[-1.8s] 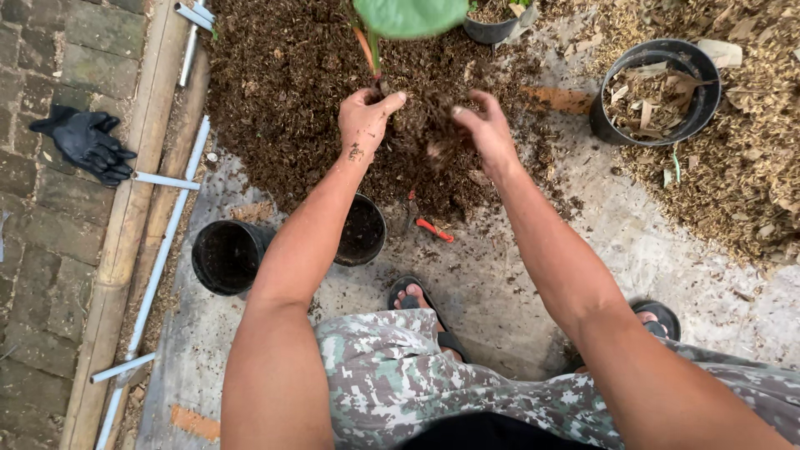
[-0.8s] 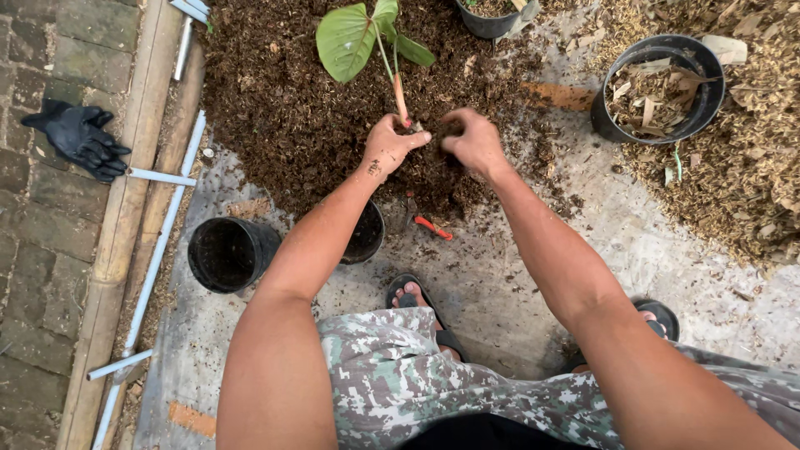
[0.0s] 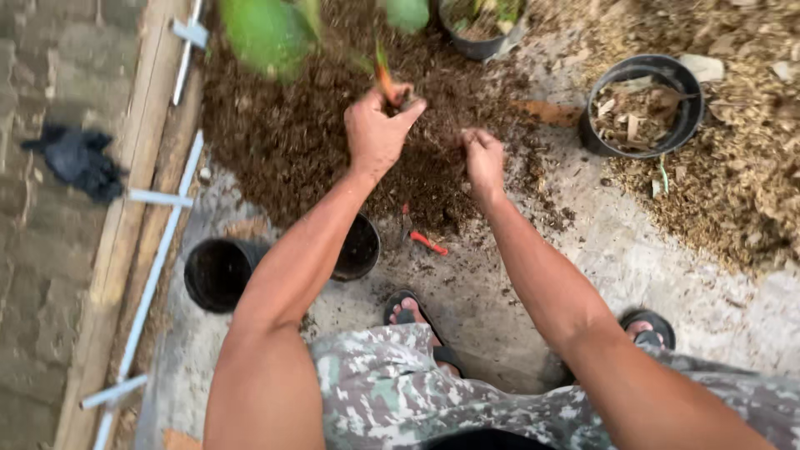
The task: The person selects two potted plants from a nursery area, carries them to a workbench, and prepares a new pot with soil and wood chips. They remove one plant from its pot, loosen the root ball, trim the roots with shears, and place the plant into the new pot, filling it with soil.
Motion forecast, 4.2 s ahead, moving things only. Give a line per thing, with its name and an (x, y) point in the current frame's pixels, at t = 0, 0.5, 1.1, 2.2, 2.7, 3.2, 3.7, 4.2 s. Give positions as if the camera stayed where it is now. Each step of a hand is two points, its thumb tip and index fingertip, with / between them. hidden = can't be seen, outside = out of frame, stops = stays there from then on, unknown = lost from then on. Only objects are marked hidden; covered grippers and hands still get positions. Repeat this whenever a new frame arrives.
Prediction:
green leafy plant with roots: (382, 72) (367, 104) (316, 74) (338, 81) (395, 83) (367, 63) (359, 56) (387, 58)
left hand: (417, 108)/(407, 99) (413, 116)/(405, 100) (375, 80)/(362, 71) (400, 114)/(391, 94) (416, 130)/(411, 108) (407, 94)/(390, 87) (412, 96)/(388, 73) (412, 105)/(399, 81)
right hand: (466, 135)/(458, 138) (465, 114)/(464, 112) (467, 127)/(455, 117) (447, 110)/(474, 80) (444, 113)/(443, 103) (441, 141)/(440, 120) (442, 123)/(451, 111) (428, 135)/(432, 134)

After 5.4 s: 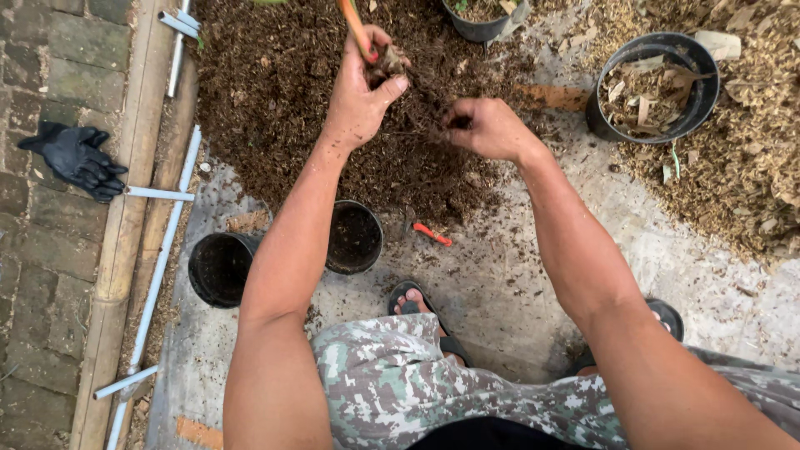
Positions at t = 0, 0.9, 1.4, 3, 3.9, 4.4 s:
green leafy plant with roots: (359, 32) (285, 26) (223, 24) (325, 61) (315, 39) (334, 46)
left hand: (406, 80)/(388, 41) (344, 41)/(306, 17) (289, 16)/(247, 0) (282, 20)/outside (296, 16)/outside (309, 20)/outside
right hand: (453, 138)/(451, 125) (459, 167)/(460, 165) (448, 169)/(439, 161) (406, 100)/(421, 72) (471, 83)/(480, 66) (471, 105)/(468, 84)

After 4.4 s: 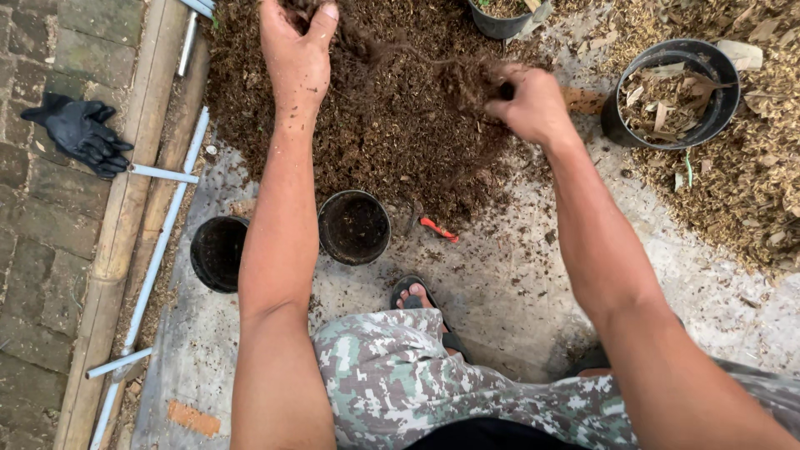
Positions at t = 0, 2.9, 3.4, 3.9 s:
red-handled shears: (425, 221) (502, 179) (495, 180) (482, 112)
right hand: (488, 103)/(486, 82) (502, 190)/(517, 182) (505, 206)/(481, 176) (484, 134)/(485, 123)

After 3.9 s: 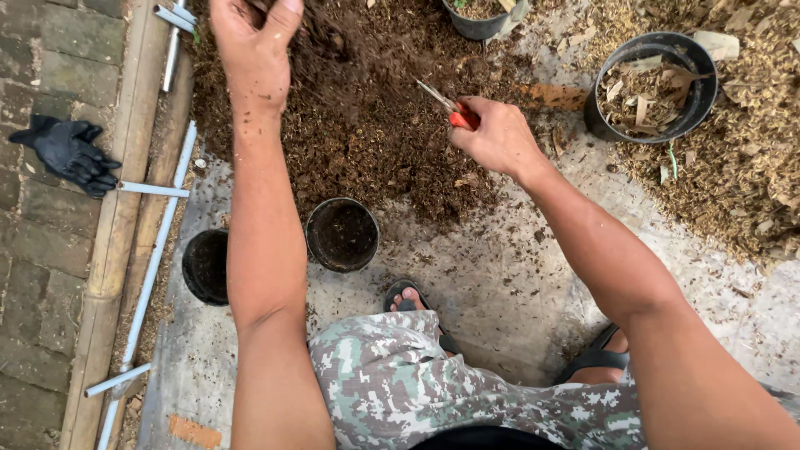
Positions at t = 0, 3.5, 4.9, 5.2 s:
green leafy plant with roots: (322, 35) (313, 23) outside outside
red-handled shears: (456, 114) (482, 172) (477, 69) (459, 71)
left hand: outside outside (362, 7)/outside (359, 1)/outside
right hand: (462, 135)/(463, 124) (452, 197)/(467, 177) (436, 97)/(451, 67) (442, 105)/(448, 80)

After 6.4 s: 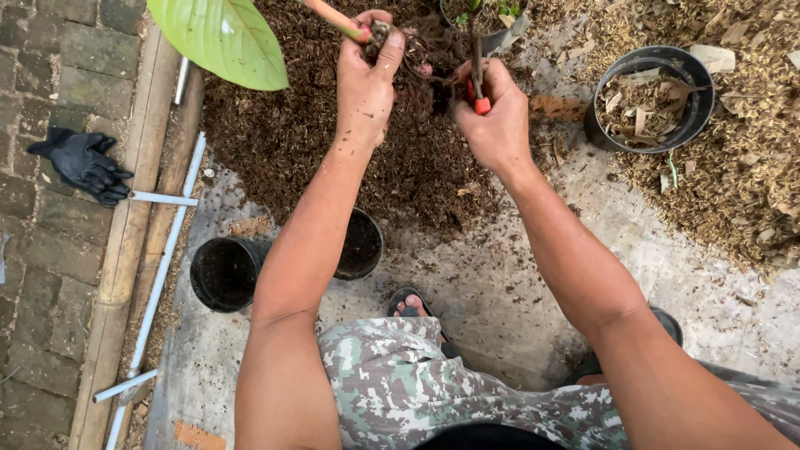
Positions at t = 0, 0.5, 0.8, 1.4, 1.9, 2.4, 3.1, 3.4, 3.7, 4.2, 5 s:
green leafy plant with roots: (340, 21) (355, 28) (385, 33) (359, 34) (363, 43) (348, 31) (296, 21) (352, 27) (375, 35) (415, 55) (319, 15)
red-handled shears: (479, 93) (516, 80) (545, 64) (459, 131) (458, 125) (497, 94) (515, 104) (462, 96) (500, 65) (508, 70) (510, 98)
left hand: (400, 39)/(390, 24) (415, 58)/(407, 38) (432, 73)/(425, 52) (418, 61)/(408, 40) (427, 64)/(416, 44) (411, 52)/(402, 37) (360, 34)/(351, 17) (411, 53)/(400, 37) (426, 75)/(415, 62) (442, 114)/(442, 89) (372, 48)/(360, 24)
right hand: (461, 107)/(464, 87) (481, 97)/(496, 76) (516, 72)/(530, 45) (452, 150)/(448, 149) (446, 138)/(441, 143) (479, 111)/(487, 83) (495, 110)/(505, 93) (449, 101)/(462, 77) (474, 91)/(482, 68) (481, 90)/(488, 64) (479, 103)/(491, 78)

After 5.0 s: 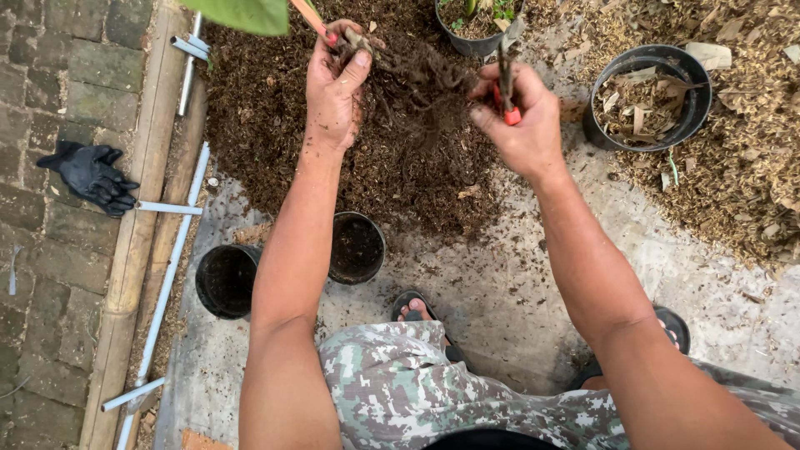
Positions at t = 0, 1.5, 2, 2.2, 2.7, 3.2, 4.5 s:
green leafy plant with roots: (316, 24) (332, 58) (355, 64) (359, 65) (344, 65) (346, 73) (347, 80)
red-handled shears: (506, 100) (508, 81) (509, 80) (513, 76) (471, 110) (463, 124) (461, 126)
left hand: (369, 54)/(356, 32) (373, 52)/(355, 60) (392, 98)/(394, 74) (397, 89)/(396, 82) (387, 78)/(386, 80) (385, 74)/(379, 69) (396, 87)/(386, 73)
right hand: (476, 106)/(487, 81) (480, 94)/(490, 76) (480, 78)/(489, 77) (496, 73)/(503, 69) (476, 130)/(465, 111) (477, 137)/(468, 108) (463, 148)/(462, 142)

